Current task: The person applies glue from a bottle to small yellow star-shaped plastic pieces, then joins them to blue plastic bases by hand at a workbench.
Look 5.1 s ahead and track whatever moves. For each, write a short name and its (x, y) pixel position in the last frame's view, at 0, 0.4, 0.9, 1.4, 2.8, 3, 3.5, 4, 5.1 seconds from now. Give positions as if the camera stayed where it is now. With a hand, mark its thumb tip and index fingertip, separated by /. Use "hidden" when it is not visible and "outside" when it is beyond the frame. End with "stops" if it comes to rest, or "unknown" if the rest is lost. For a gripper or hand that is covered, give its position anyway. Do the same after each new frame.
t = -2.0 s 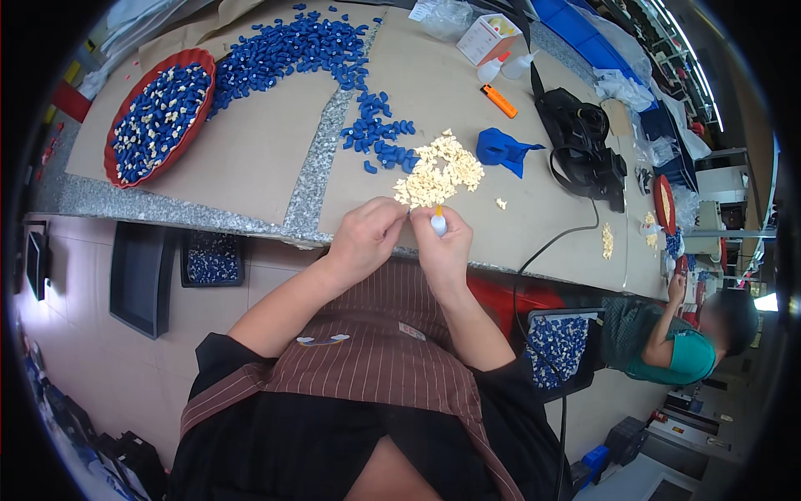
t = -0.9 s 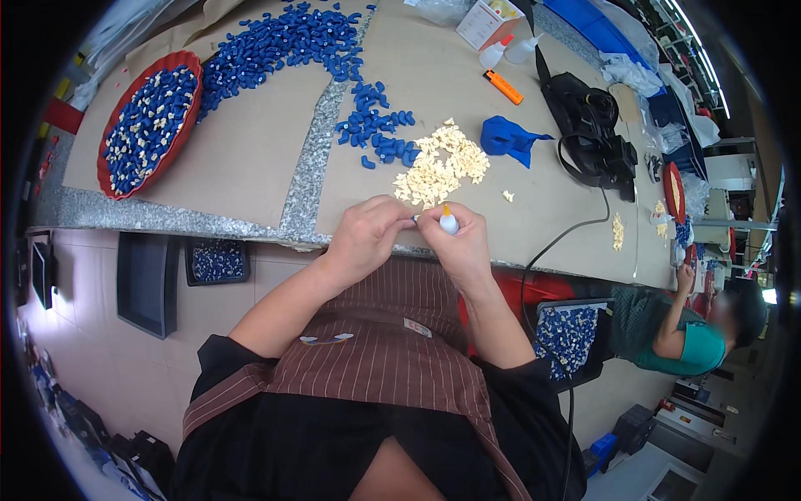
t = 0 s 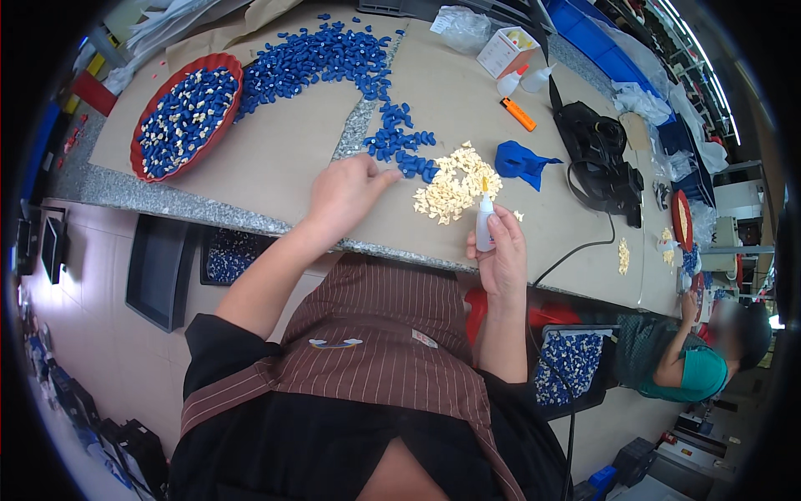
white glue bottle with yellow nozzle: (484, 223) (483, 219) (472, 229) (471, 229) (478, 222) (486, 222) (470, 225) (471, 233) (464, 231)
small blue plastic base: hidden (395, 191) (416, 210) (416, 212) (422, 209) (426, 213) (426, 216) (428, 217) (428, 227)
left hand: (393, 180)/(369, 180) (397, 199)/(389, 192) (417, 219)/(416, 203) (417, 221)/(417, 205) (423, 215)/(431, 201) (425, 220)/(429, 209) (423, 225)/(427, 213) (426, 226)/(426, 216) (419, 233)/(424, 228)
right hand: (495, 221)/(484, 211) (500, 218)/(490, 209) (482, 228)/(479, 219) (481, 226)/(479, 218) (479, 226)/(480, 211) (478, 221)/(486, 207) (463, 224)/(461, 215) (451, 217)/(448, 216) (442, 228)/(440, 233)

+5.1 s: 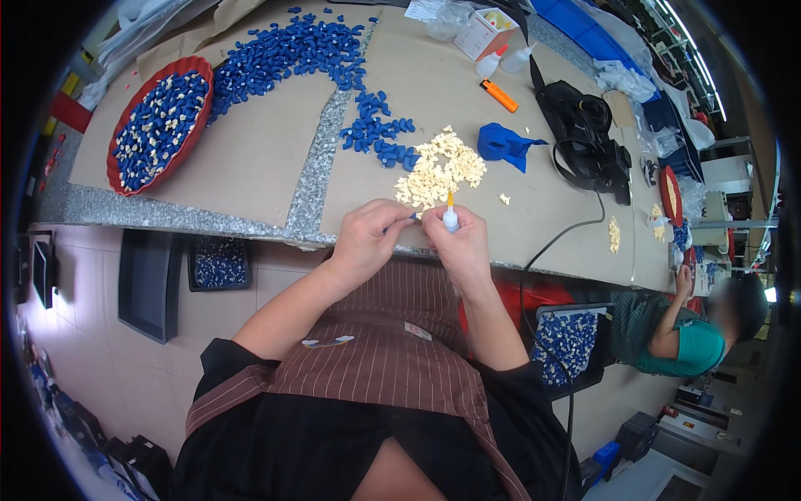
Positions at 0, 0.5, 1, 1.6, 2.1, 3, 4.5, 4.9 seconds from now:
white glue bottle with yellow nozzle: (451, 218) (448, 220) (466, 214) (489, 205) (479, 203) (466, 221) (469, 218) (461, 225)
small blue plastic base: hidden hidden hidden (387, 150) (397, 201) (405, 206) (417, 214) (417, 220)
left hand: (404, 223)/(408, 217) (405, 225)/(409, 219) (364, 154)/(372, 156) (387, 158)/(390, 148) (410, 207)/(419, 196) (408, 216)/(410, 205) (415, 226)/(419, 214) (414, 227)/(421, 217)
right hand: (427, 217)/(426, 222) (424, 221)/(424, 224) (455, 189)/(442, 182) (497, 194)/(486, 187) (483, 207)/(482, 192) (472, 222)/(471, 211) (460, 219)/(470, 214) (440, 220)/(438, 224)

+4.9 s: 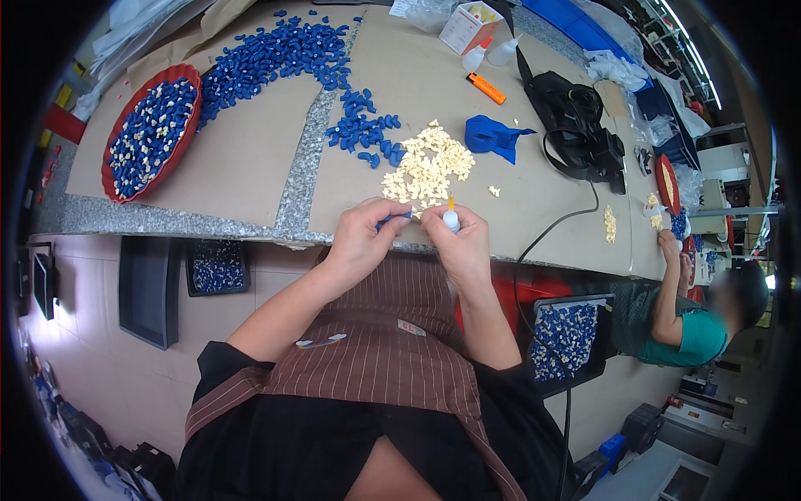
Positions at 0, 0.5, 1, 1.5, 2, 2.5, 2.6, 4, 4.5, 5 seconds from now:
white glue bottle with yellow nozzle: (451, 219) (441, 222) (446, 225) (446, 227) (457, 212) (462, 198) (459, 202) (477, 201) (461, 206) (450, 218)
small blue plastic base: hidden hidden hidden hidden hidden (382, 190) (392, 195) (390, 197) (398, 205) (401, 208)
left hand: (403, 223)/(409, 212) (402, 226)/(411, 216) (400, 227)/(409, 219) (402, 227)/(412, 218) (360, 147)/(362, 140) (386, 202)/(387, 188) (392, 203)/(393, 191) (396, 204)/(396, 195) (401, 213)/(400, 204) (405, 217)/(403, 209)
right hand: (428, 215)/(427, 219) (421, 220)/(423, 224) (424, 225)/(424, 228) (423, 225)/(424, 231) (464, 208)/(451, 197) (473, 201)/(468, 190) (469, 201)/(464, 191) (482, 201)/(487, 192) (448, 209)/(453, 198) (431, 205)/(427, 203)

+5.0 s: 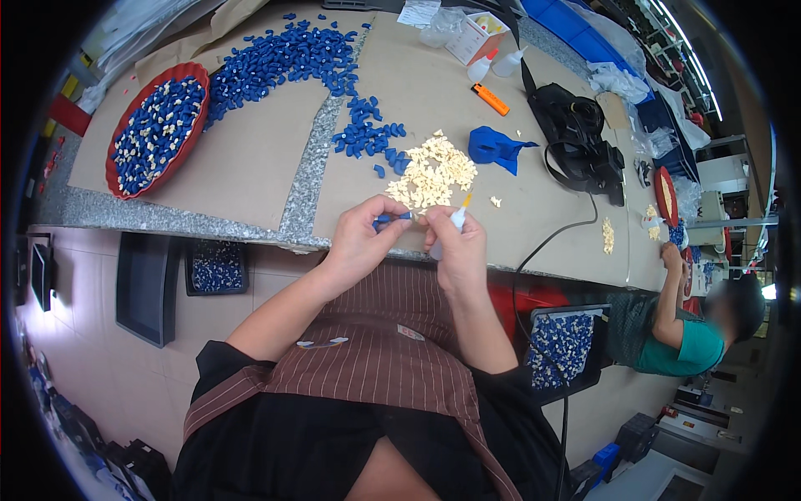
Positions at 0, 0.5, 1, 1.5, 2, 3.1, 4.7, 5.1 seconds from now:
white glue bottle with yellow nozzle: (452, 227) (449, 226) (451, 226) (443, 229) (451, 227) (456, 216) (472, 215) (451, 220)
small blue plastic base: (379, 172) (379, 172) (379, 172) (379, 172) (379, 172) (395, 200) (402, 207) (402, 209)
left hand: (408, 225)/(406, 216) (407, 227)/(406, 219) (404, 227)/(406, 219) (404, 236)/(408, 229) (378, 194)/(382, 191) (396, 207)/(398, 200) (400, 213)/(403, 203) (402, 217)/(405, 208)
right hand: (435, 214)/(431, 212) (425, 218)/(424, 219) (426, 223)/(423, 224) (421, 228)/(421, 234) (451, 213)/(443, 212) (469, 212)/(464, 202) (457, 224)/(464, 209) (443, 221)/(443, 211)

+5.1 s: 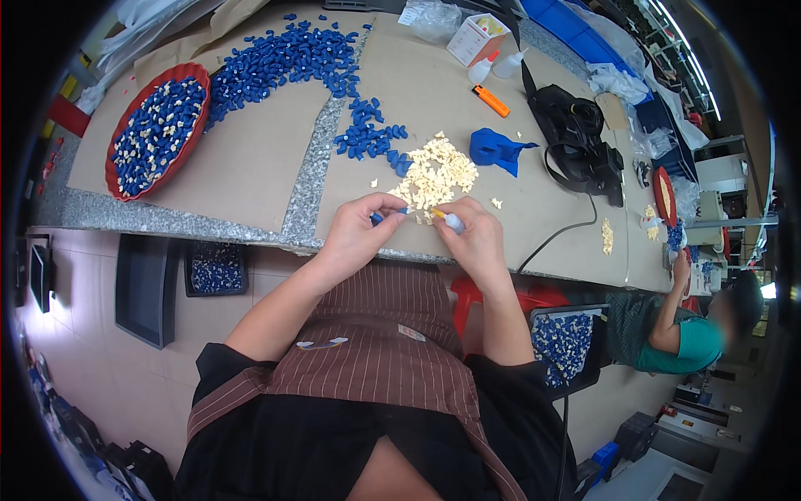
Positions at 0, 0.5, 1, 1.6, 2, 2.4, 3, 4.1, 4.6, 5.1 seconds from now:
small blue plastic base: (403, 210) (404, 212) (408, 216) (410, 221) (413, 220) (413, 223) (413, 227) hidden hidden hidden
small blue plastic base: hidden hidden hidden hidden hidden hidden hidden hidden (337, 138) (365, 164)
left hand: (403, 219)/(406, 209) (404, 220)/(407, 210) (406, 225)/(410, 214) (405, 229)/(411, 220) (405, 228)/(409, 219) (403, 230)/(408, 220) (405, 231)/(407, 226) (333, 153)/(330, 158) (333, 142)/(340, 134) (343, 170)/(346, 162)
right hand: (444, 223)/(444, 212) (442, 221)/(449, 215) (426, 219)/(425, 217) (425, 217)/(425, 216) (427, 221)/(427, 223) (423, 222)/(421, 230) (423, 226)/(423, 228) (465, 210)/(453, 203) (465, 210)/(455, 196) (467, 211)/(459, 199)

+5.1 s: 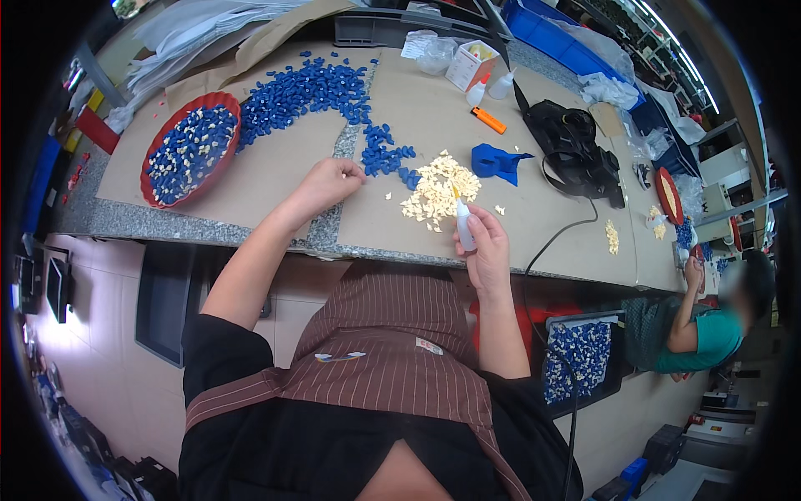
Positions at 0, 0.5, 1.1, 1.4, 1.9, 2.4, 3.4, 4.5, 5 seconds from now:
white glue bottle with yellow nozzle: (464, 224) (474, 215) (464, 228) (462, 228) (460, 229) (472, 223) (446, 241) stops
small blue plastic base: (380, 182) (409, 207) (408, 214) (409, 214) (409, 216) (404, 209) (412, 225) (417, 232) (416, 237)
left hand: (360, 189)/(363, 183) (412, 217)/(415, 208) (411, 223)/(409, 213) (412, 224)/(410, 214) (412, 225)/(410, 216) (407, 219)/(407, 213) (414, 232)/(413, 226) (412, 238)/(414, 230) (411, 244)/(412, 239)
right hand: (473, 219)/(466, 210) (475, 216)/(476, 205) (467, 225)/(466, 219) (464, 226)/(465, 220) (463, 226)/(464, 220) (471, 221)/(481, 210) (435, 225)/(432, 225) (431, 232)/(429, 233) (425, 240)/(424, 240)

